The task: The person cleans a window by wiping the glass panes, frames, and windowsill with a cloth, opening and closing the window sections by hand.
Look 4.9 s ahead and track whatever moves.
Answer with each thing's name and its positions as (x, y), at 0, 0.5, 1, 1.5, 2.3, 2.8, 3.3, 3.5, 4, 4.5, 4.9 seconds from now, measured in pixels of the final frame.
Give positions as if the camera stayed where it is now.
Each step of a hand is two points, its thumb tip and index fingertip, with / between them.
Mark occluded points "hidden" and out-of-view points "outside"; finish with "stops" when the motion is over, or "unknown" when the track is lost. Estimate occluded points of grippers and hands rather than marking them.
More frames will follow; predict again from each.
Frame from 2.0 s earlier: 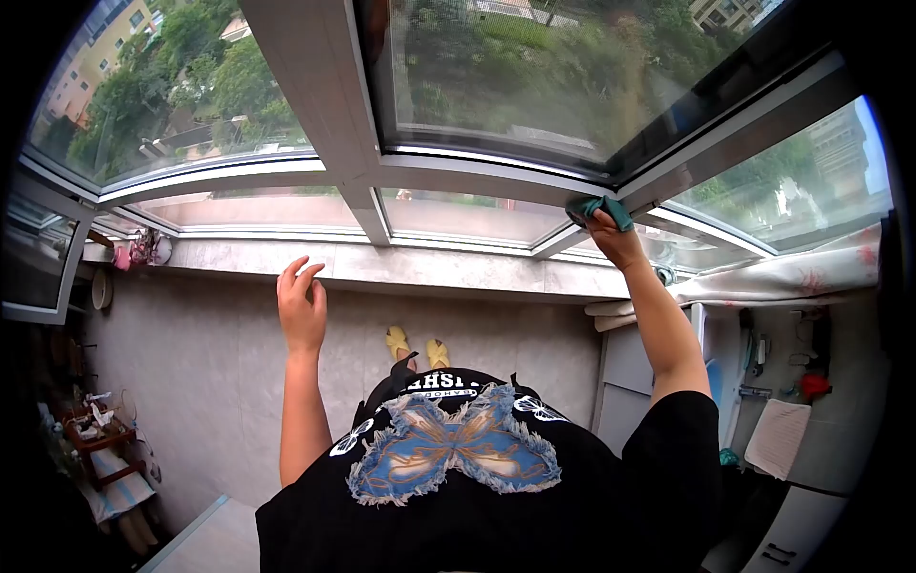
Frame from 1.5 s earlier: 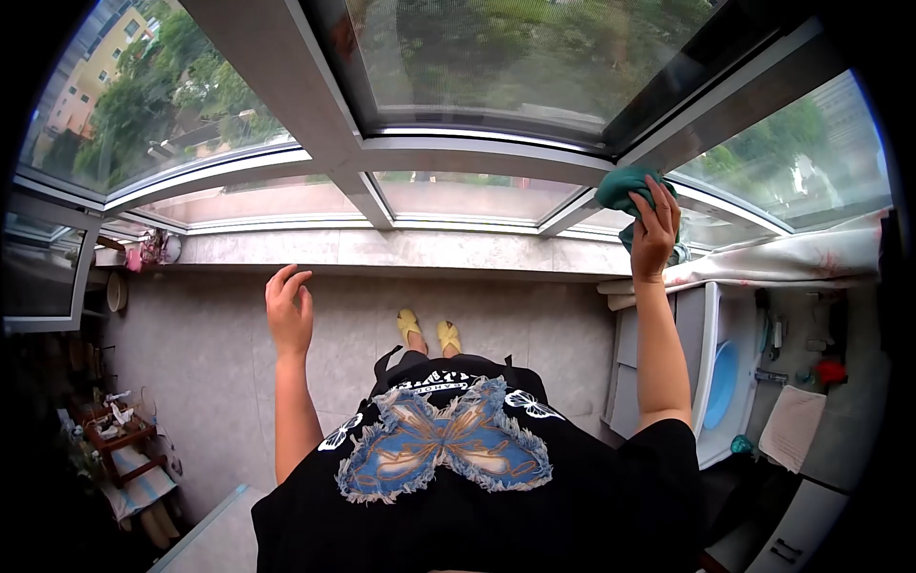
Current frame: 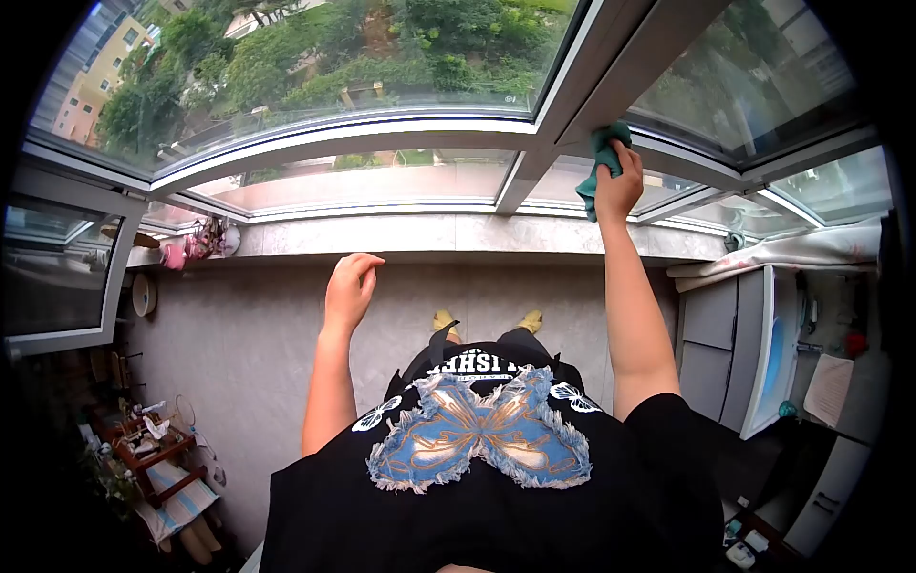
teal cleaning cloth: (604, 158) (570, 242) (599, 252) (600, 170) (677, 183) (617, 211) (508, 216) (504, 219) (558, 190) (561, 159) (666, 183)
left hand: (372, 271)/(379, 262) (432, 196)/(449, 178) (470, 200)/(487, 177) (505, 183)/(506, 159) (518, 174)/(521, 163) (520, 178)/(524, 170) (511, 176)/(516, 166) (514, 172)/(516, 160) (502, 178)/(506, 165) (509, 175)/(515, 164) (514, 180)/(520, 167)
right hand: (604, 166)/(610, 142) (587, 250)/(577, 237) (629, 248)/(614, 223) (569, 162)/(591, 157) (665, 182)/(679, 178) (614, 208)/(622, 209) (500, 218)/(506, 215) (505, 211)/(503, 211) (544, 199)/(558, 181) (542, 168)/(548, 157) (653, 184)/(675, 174)

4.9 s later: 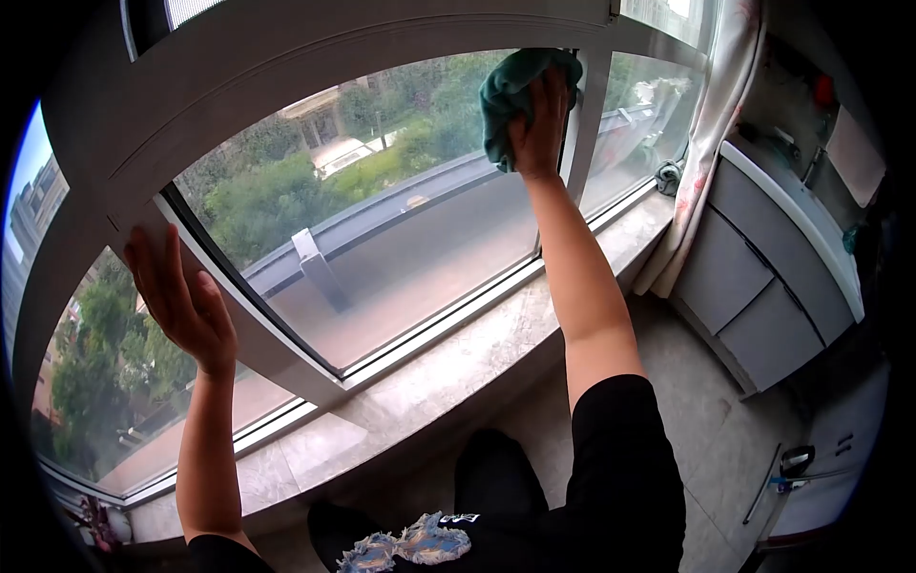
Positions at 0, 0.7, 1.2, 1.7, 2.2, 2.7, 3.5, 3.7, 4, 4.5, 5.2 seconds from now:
teal cleaning cloth: (521, 95) (495, 276) (363, 377) (611, 37) (576, 131) (559, 226) (122, 107) (54, 213) (55, 210) (530, 13) (40, 293)
left hand: (192, 274)/(170, 226) (193, 281)/(175, 236) (190, 279)/(170, 235) (193, 275)/(171, 224) (201, 275)/(174, 225) (193, 281)/(170, 231) (171, 298)/(137, 270) (90, 354)/(65, 336) unknown
right hand: (505, 115)/(521, 71) (486, 270)/(501, 267) (372, 358)/(370, 351) (583, 32)/(617, 2) (550, 156)/(578, 132) (550, 205)/(575, 193) (96, 174)/(92, 107) (62, 271)/(29, 250) (93, 229)/(45, 232) (523, 38)/(546, 3) (57, 351)/(30, 349)

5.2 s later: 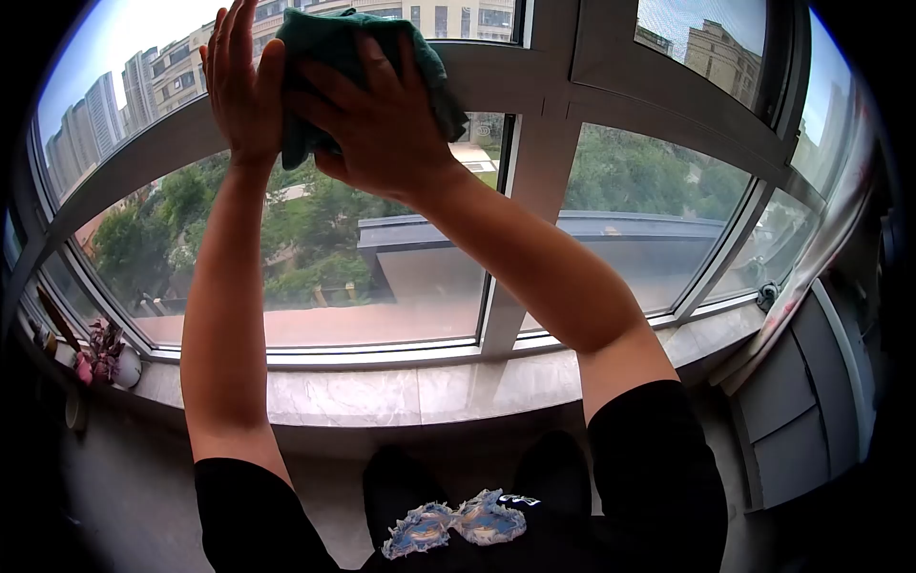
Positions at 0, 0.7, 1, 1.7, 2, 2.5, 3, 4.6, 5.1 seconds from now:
teal cleaning cloth: (365, 74) (641, 103) (742, 143) (646, 130) (521, 194) (498, 273) (507, 277) hidden hidden
left hand: (266, 40)/outside (306, 41)/outside (303, 43)/outside (318, 50)/(308, 5) (313, 50)/(301, 10) (292, 48)/(288, 13) (293, 48)/(288, 14) unknown
right hand: (316, 142)/(284, 106) (635, 129)/(636, 111) (737, 153)/(755, 140) (594, 161)/(617, 122) (504, 254)/(499, 231) (484, 283)/(478, 256) (499, 314)/(494, 291) unknown

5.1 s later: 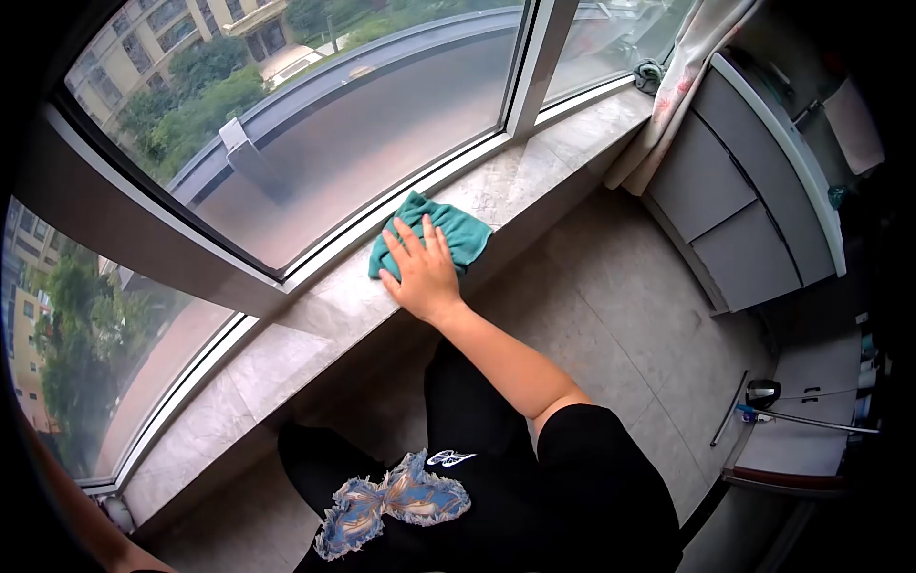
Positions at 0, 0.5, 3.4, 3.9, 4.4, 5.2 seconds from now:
teal cleaning cloth: hidden (500, 187) hidden (557, 157) (590, 172) (549, 150)

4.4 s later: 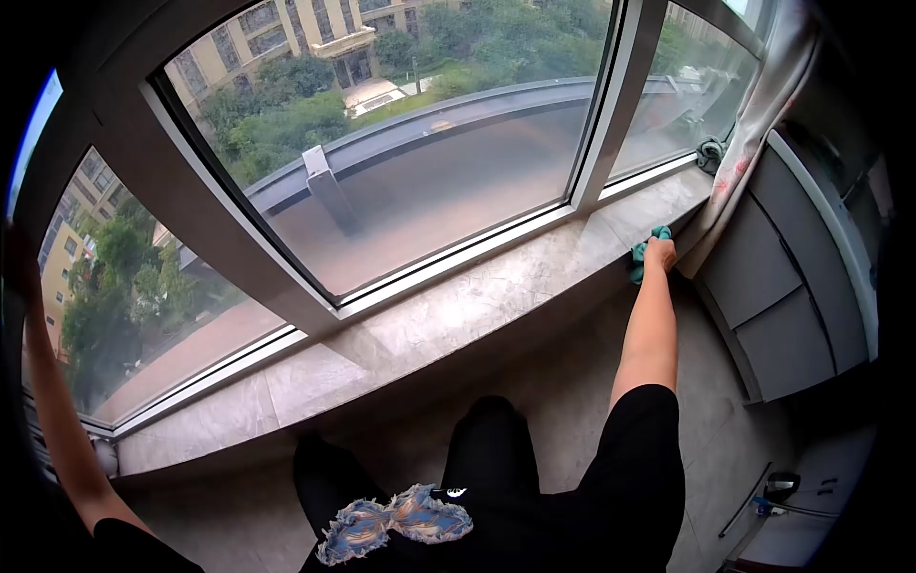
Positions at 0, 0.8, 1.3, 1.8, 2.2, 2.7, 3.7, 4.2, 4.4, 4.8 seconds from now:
teal cleaning cloth: (648, 251) (611, 226) (652, 200) (671, 262) (631, 342) (436, 358) (377, 27) hidden hidden hidden
right hand: (653, 239)/(662, 241) (592, 237)/(604, 218) (635, 195)/(646, 186) (680, 248)/(681, 257) (673, 332)/(643, 316) (483, 343)/(459, 329) (418, 10)/outside unknown

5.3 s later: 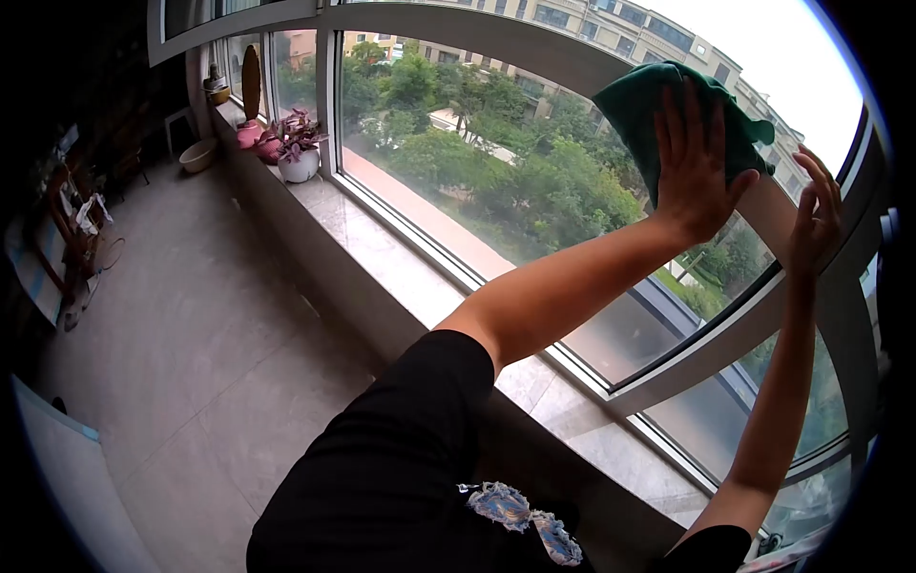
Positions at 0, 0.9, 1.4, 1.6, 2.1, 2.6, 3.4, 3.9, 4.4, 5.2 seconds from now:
teal cleaning cloth: (680, 126) (395, 37) (484, 99) (411, 67) (349, 103) (360, 175) (421, 225) (432, 232) (488, 284) (593, 389)
left hand: (754, 179)/(704, 95) (430, 23)/(396, 6) (501, 118)/(495, 87) (434, 81)/(417, 51) (363, 101)/(341, 97) (373, 172)/(359, 170) (456, 242)/(430, 233) (432, 222)/(414, 222) unknown
right hand: (802, 174)/(792, 148) (824, 212)/(834, 193) (826, 209)/(827, 183) (829, 213)/(825, 182) (752, 172)/(757, 133) (590, 160)/(559, 130) (585, 160)/(562, 130) (585, 169)/(568, 136) unknown

